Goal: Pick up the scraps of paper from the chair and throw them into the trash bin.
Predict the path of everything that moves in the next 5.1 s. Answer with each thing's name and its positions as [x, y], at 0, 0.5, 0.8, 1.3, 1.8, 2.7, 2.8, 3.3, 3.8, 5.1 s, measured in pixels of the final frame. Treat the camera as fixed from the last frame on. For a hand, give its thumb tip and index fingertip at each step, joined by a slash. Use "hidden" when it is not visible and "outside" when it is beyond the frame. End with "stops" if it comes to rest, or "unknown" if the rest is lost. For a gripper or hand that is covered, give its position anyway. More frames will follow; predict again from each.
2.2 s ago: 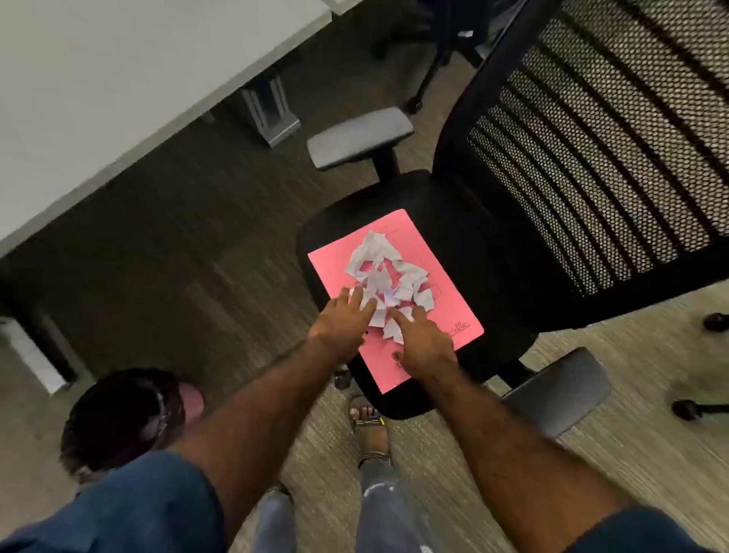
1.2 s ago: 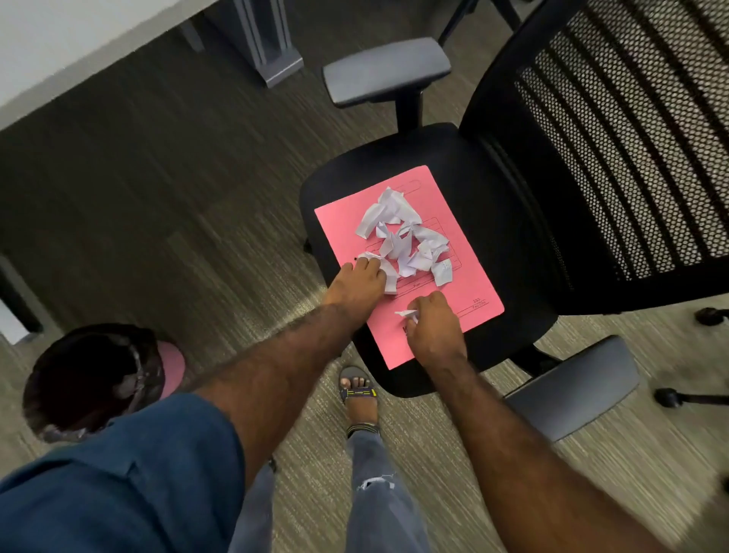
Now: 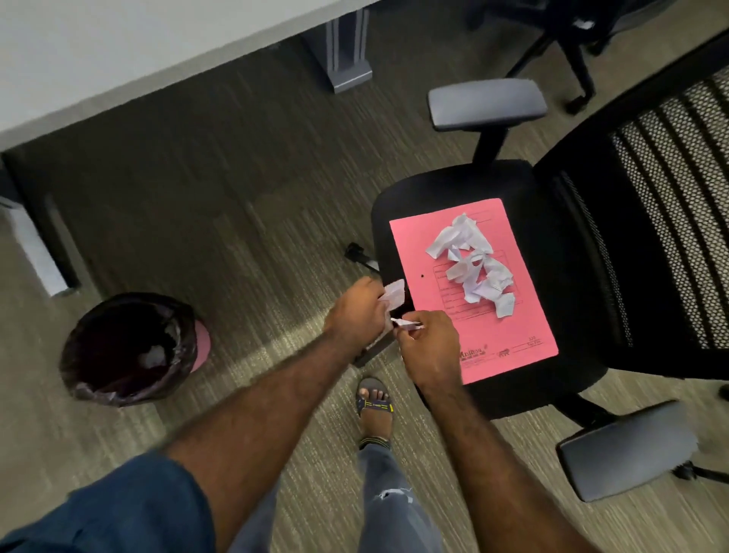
white paper scraps: [393, 295] [185, 337] [105, 362] [67, 363] hidden hidden hidden hidden hidden hidden
white paper scraps: [407, 325] [209, 345] [125, 361] [94, 352] hidden hidden hidden hidden hidden hidden
white paper scraps: [465, 269] [465, 269] [465, 269] [465, 269] [465, 269] [465, 269] [465, 269] [466, 272] [470, 271] [291, 276]
white paper scraps: [487, 290] [487, 290] [487, 290] [487, 290] [487, 290] [487, 290] [486, 289] [477, 288] [472, 303] [317, 296]
left hand: [383, 300]/[380, 297] [189, 349]/[189, 350] [113, 369]/[106, 367] [81, 369]/[61, 364] [118, 355]/[102, 344] [386, 273]/[381, 250] [413, 277]/[408, 249] [458, 285]/[471, 243] [463, 283]/[469, 263] [279, 293]/[282, 285]
right hand: [402, 327]/[405, 320] [198, 349]/[207, 341] [113, 370]/[125, 361] [76, 367]/[104, 339] [135, 356]/[148, 331] [405, 288]/[414, 261] [438, 286]/[455, 260] [468, 292]/[493, 267] [472, 308]/[483, 294] [315, 299]/[307, 295]

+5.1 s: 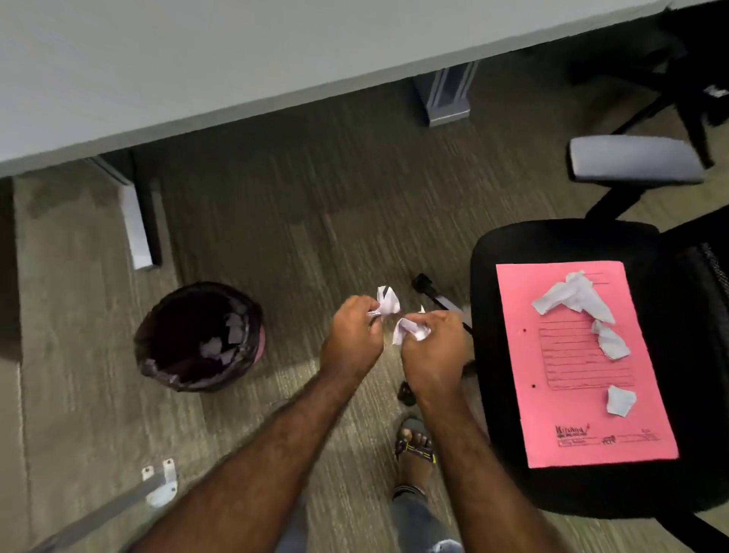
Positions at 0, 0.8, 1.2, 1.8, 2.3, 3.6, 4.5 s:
white paper scraps: [385, 302] [146, 344] [132, 345] hidden hidden hidden hidden
white paper scraps: [411, 330] [190, 347] [161, 344] hidden hidden hidden hidden
white paper scraps: [574, 295] [574, 295] [574, 295] [574, 295] [574, 295] [583, 306] [591, 322]
white paper scraps: [611, 341] [611, 341] [611, 341] [611, 341] [611, 341] [606, 342] [591, 376]
left hand: [375, 319]/[378, 311] [174, 354]/[169, 352] [166, 349]/[159, 350] [198, 338]/[188, 331] [380, 304]/[377, 288] [554, 315]/[602, 293] [568, 328]/[613, 301]
right hand: [412, 333]/[404, 327] [199, 351]/[196, 345] [163, 360]/[172, 338] [211, 353]/[216, 322] [383, 343]/[394, 306] [592, 384]/[614, 322] [599, 363]/[601, 353]

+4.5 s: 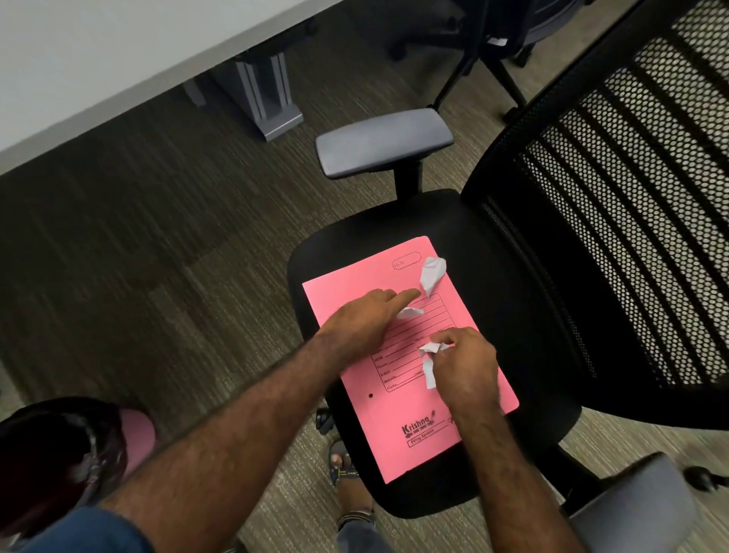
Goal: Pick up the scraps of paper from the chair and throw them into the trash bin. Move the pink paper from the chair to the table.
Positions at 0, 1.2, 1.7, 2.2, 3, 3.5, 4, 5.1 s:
white paper scraps: [410, 309] [420, 295] [258, 315] [4, 426] outside hidden hidden hidden
white paper scraps: [432, 359] [446, 345] [292, 363] [52, 453] outside hidden hidden hidden
left hand: [388, 325]/[415, 285] [416, 292]/[415, 300] [279, 310]/[271, 321] [71, 399]/[61, 418] outside outside [50, 415]/[54, 419] [350, 362]/[334, 368]
right hand: [430, 346]/[428, 336] [443, 323]/[444, 314] [318, 339]/[311, 328] [95, 418]/[111, 405] outside outside [78, 440]/[76, 411] [406, 348]/[411, 316]

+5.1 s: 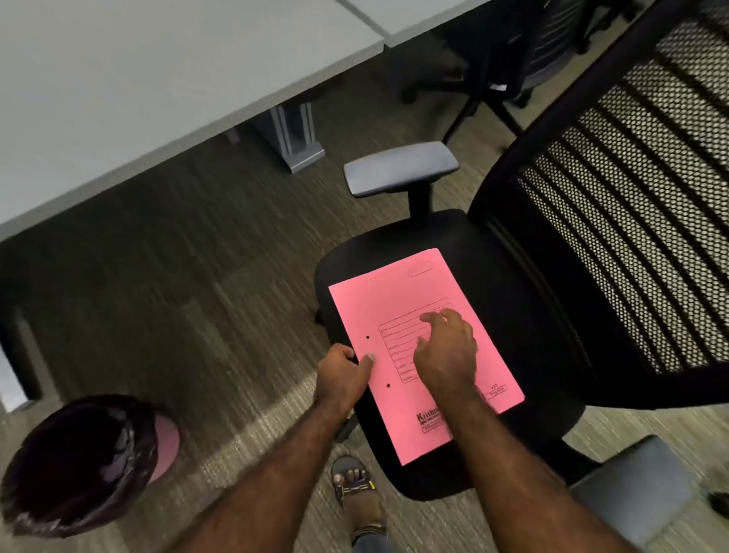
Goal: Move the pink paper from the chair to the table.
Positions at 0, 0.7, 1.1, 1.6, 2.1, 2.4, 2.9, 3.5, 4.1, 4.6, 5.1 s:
pink paper folder: [423, 351] [395, 336] [309, 303] [138, 269] outside outside outside outside outside outside outside
left hand: [371, 354]/[356, 358] [349, 338]/[352, 330] [240, 308]/[244, 300] outside outside outside outside outside outside outside outside
right hand: [420, 341]/[424, 314] [429, 336]/[444, 310] [347, 295]/[388, 287] [194, 254]/[216, 245] outside/[5, 154] outside outside outside outside outside outside

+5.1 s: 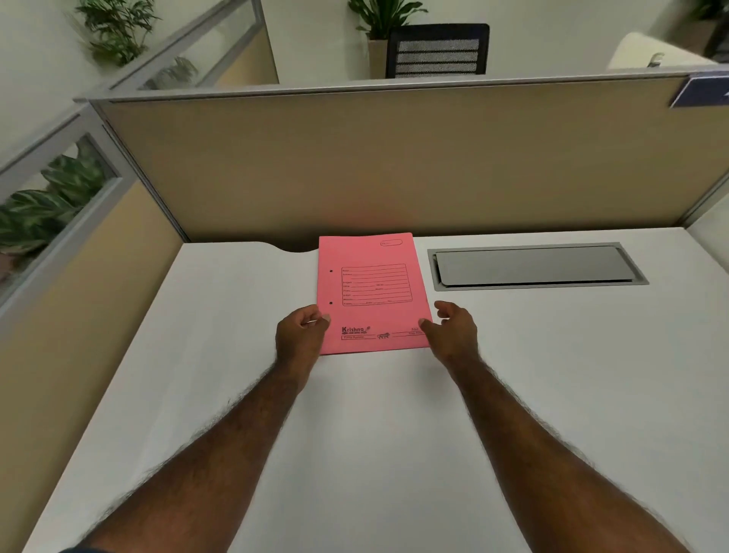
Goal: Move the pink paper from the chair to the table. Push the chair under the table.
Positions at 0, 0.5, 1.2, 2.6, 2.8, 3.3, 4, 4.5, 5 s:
left hand: [325, 316]/[316, 308] [316, 432]/[314, 420] outside unknown
right hand: [422, 318]/[441, 303] [435, 426]/[452, 401] outside unknown

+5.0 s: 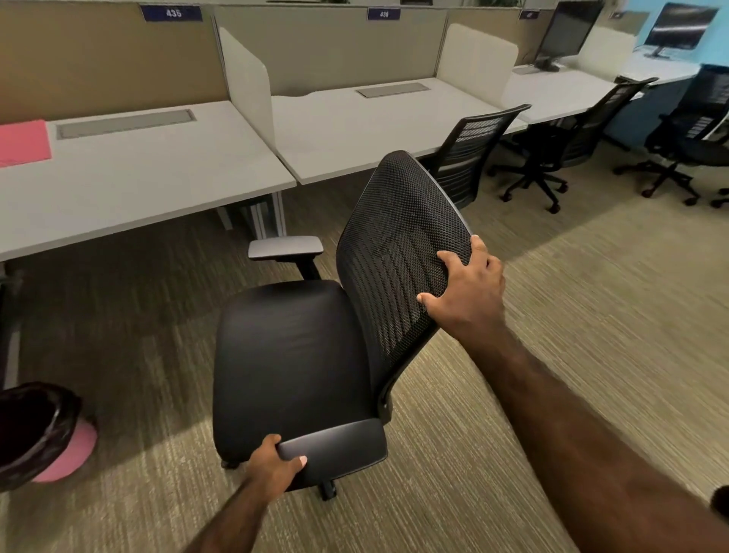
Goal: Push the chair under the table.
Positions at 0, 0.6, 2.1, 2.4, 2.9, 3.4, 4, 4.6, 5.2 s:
black mesh-back office chair: [359, 336] [344, 338] [169, 402] [127, 436] [83, 468] [99, 439] [70, 403] [22, 344] outside
left hand: [306, 460]/[279, 440] [270, 467]/[259, 450] [146, 396]/[158, 416] [48, 420]/[76, 430] outside outside outside outside outside
right hand: [417, 295]/[442, 251] [391, 299]/[425, 253] [141, 450]/[199, 384] [74, 494]/[106, 438] [117, 405]/[134, 381] [187, 337]/[215, 310] [131, 337]/[174, 304] [50, 293]/[116, 269] [16, 242]/[80, 227]

